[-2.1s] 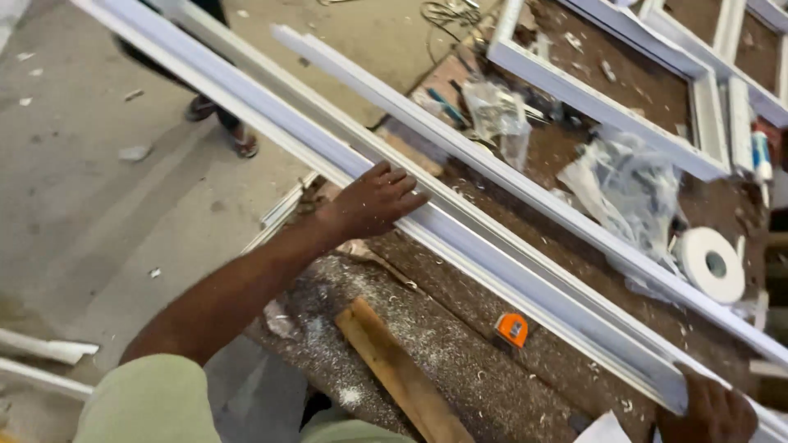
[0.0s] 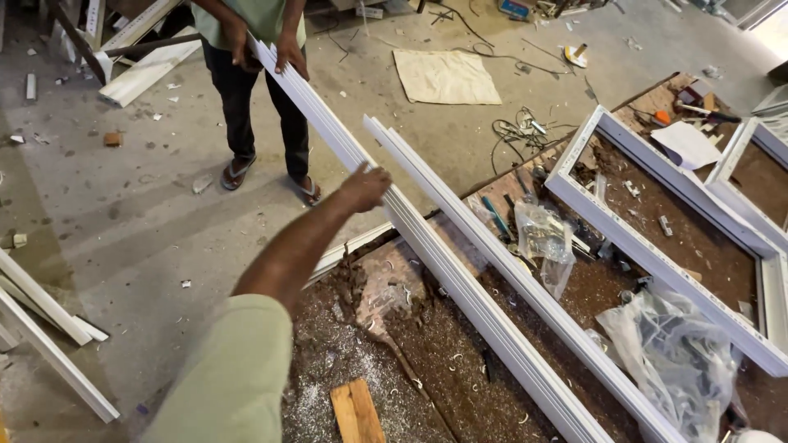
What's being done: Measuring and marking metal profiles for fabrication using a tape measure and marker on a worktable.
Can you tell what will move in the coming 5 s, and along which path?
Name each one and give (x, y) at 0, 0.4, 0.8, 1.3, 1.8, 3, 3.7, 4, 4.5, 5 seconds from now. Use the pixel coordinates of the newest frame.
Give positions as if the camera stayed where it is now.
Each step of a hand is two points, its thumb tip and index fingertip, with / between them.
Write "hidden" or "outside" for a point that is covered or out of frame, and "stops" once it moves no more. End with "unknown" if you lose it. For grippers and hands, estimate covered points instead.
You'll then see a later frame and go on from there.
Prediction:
long white grooved profile: (425, 244) (447, 256) (526, 355) stops
left hand: (384, 208)/(393, 184) (420, 254)/(431, 236) (465, 400)/(494, 390) outside outside outside outside outside outside outside

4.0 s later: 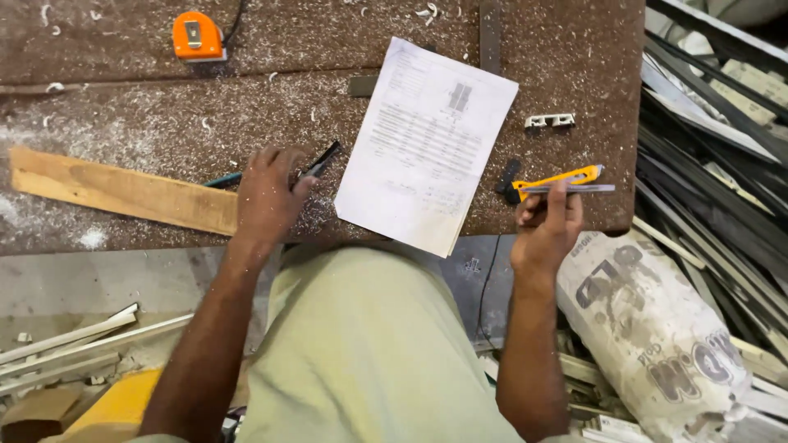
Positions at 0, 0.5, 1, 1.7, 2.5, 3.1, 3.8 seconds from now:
orange tape measure: (197, 37) (197, 37) (197, 37) (197, 37) (394, 184) (299, 307) (244, 417)
slim silver pen: (569, 188) (526, 189) (465, 203) (301, 107) stops
black marker: (318, 164) (293, 135) (275, 143) stops
left hand: (310, 181)/(299, 154) (293, 160)/(284, 152) (81, 52)/outside (225, 120)/(199, 87) (382, 219)/(399, 154) (283, 284)/(290, 258) (237, 415)/(248, 380)
right hand: (563, 186)/(556, 190) (517, 180)/(518, 172) (455, 195)/(448, 180) (335, 206)/(308, 174) (506, 234)/(472, 206) (299, 312)/(263, 268) outside/(203, 404)

